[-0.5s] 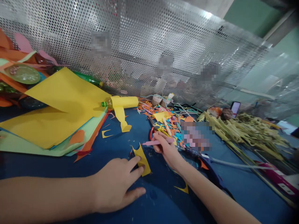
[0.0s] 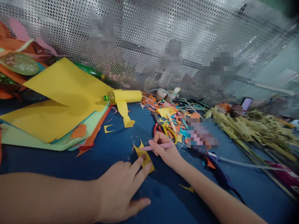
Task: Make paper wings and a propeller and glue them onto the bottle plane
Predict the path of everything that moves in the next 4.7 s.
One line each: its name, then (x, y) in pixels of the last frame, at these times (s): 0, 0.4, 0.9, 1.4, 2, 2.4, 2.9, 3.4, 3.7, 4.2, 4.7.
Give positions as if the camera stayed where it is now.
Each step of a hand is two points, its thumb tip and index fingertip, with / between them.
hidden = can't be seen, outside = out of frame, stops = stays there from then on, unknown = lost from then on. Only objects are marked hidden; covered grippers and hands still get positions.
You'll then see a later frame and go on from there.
pink pen: (156, 147) (155, 149) (157, 147) (160, 145) (161, 146) (162, 140) (158, 148) (156, 149) (155, 149) (162, 145) (161, 145)
right hand: (149, 140)/(156, 146) (147, 143)/(155, 148) (148, 140)/(156, 146) (153, 139)/(160, 145) (155, 140)/(162, 145) (158, 131)/(157, 137) (148, 141)/(156, 147) (145, 145)/(153, 150) (144, 145)/(153, 150) (154, 138)/(161, 144) (153, 140)/(161, 145)

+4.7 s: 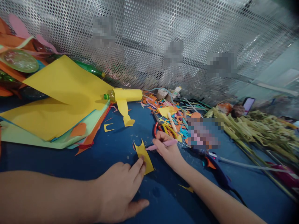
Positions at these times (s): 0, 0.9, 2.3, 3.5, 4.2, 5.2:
pink pen: (162, 145) (165, 141) (155, 145) (179, 120) (182, 121) (182, 121)
larger yellow paper wing piece: (145, 159) (144, 158) (144, 158) (144, 157) (143, 157) (155, 119)
red and yellow scissors: (161, 128) (161, 128) (161, 128) (161, 128) (167, 128) (182, 139)
left hand: (147, 200)/(145, 168) (136, 146)/(142, 140) (141, 151)/(141, 151) (145, 157)/(144, 139) (142, 157)/(147, 144) (162, 112)/(163, 112)
right hand: (153, 139)/(161, 144) (165, 132)/(165, 139) (153, 132)/(153, 141) (168, 128)/(172, 124) (166, 131)/(168, 133) (168, 132)/(160, 136)

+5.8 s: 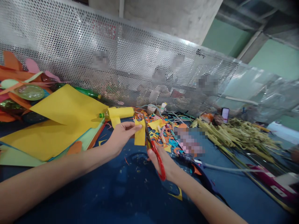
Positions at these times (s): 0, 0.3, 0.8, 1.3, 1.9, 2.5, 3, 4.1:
larger yellow paper wing piece: (140, 133) (140, 133) (141, 134) (143, 135) (139, 134) (136, 133) (135, 131) (135, 123)
left hand: (143, 126)/(142, 129) (143, 126)/(142, 129) (143, 126)/(143, 129) (144, 128)/(144, 129) (142, 126)/(143, 128) (142, 126)/(141, 128) (142, 125)/(141, 127) (147, 134)/(145, 133)
right hand: (147, 148)/(146, 153) (146, 149)/(145, 152) (146, 148)/(146, 152) (148, 146)/(151, 157) (147, 147)/(154, 156) (146, 147)/(153, 156) (146, 146)/(155, 155) (152, 142)/(155, 154)

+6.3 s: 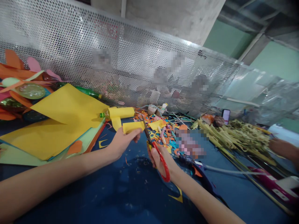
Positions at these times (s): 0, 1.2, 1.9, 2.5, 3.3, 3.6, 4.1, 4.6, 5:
larger yellow paper wing piece: (133, 127) (131, 121) (133, 122) (146, 137) (144, 151) (139, 166) (139, 167) (139, 168) (143, 168)
small folded yellow paper wing piece: hidden hidden hidden (119, 136) (124, 137) (129, 151) (129, 153) (129, 152) (131, 151)
red and yellow scissors: (153, 147) (153, 147) (156, 145) (153, 154) (149, 144) stops
left hand: (142, 129)/(139, 135) (137, 126)/(135, 131) (137, 126)/(136, 131) (149, 138)/(148, 148) (125, 142)/(123, 142) (131, 156)/(130, 155) (131, 157)/(133, 155) (131, 159)/(134, 154) (132, 159)/(135, 148)
right hand: (149, 148)/(153, 160) (147, 149)/(155, 157) (150, 142)/(155, 152) (155, 139)/(151, 138) (145, 147)/(144, 146) (138, 159)/(137, 158) (139, 162)/(137, 161) (138, 162)/(136, 160) (142, 163)/(139, 163)

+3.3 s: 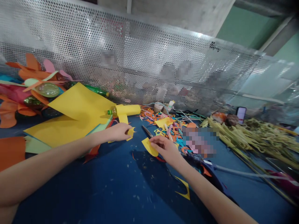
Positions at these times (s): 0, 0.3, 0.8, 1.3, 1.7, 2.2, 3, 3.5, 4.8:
larger yellow paper wing piece: (150, 147) (145, 160) (145, 161) (145, 161) (149, 161) stops
small folded yellow paper wing piece: (130, 133) (135, 146) (136, 148) (136, 148) (137, 147) (137, 149) stops
dark blue glue gun: (203, 166) (203, 166) (203, 166) (203, 166) (203, 166) (203, 166) (212, 164) (182, 157) (160, 162)
left hand: (132, 138)/(130, 138) (137, 151)/(136, 150) (138, 153)/(139, 151) (137, 155)/(140, 150) (139, 154)/(141, 144) (139, 153)/(138, 148) (139, 151)/(136, 152) (138, 150)/(136, 152) (139, 153)/(139, 153)
right hand: (151, 144)/(150, 142) (145, 155)/(143, 153) (146, 158)/(144, 156) (145, 157)/(143, 156) (148, 159)/(146, 158) (190, 151)/(202, 157) (204, 163)/(204, 168) (178, 164)/(175, 162) (154, 167)/(159, 176)

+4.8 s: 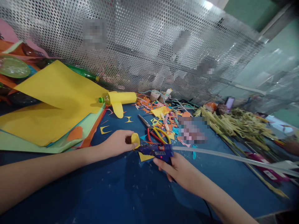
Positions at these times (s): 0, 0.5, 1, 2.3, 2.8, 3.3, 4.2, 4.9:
larger yellow paper wing piece: (145, 157) (145, 157) (145, 157) (145, 157) (145, 157) (145, 157) (148, 154) (146, 150)
dark blue glue gun: (160, 152) (161, 149) (161, 151) (161, 153) (205, 149) (199, 148) (190, 148) (190, 148)
right hand: (154, 159)/(159, 166) (156, 156)/(157, 157) (154, 157)/(156, 160) (155, 159)/(156, 162) (196, 152)/(200, 159) (195, 143)/(197, 158) (149, 152)/(144, 147) (147, 146)/(144, 146)

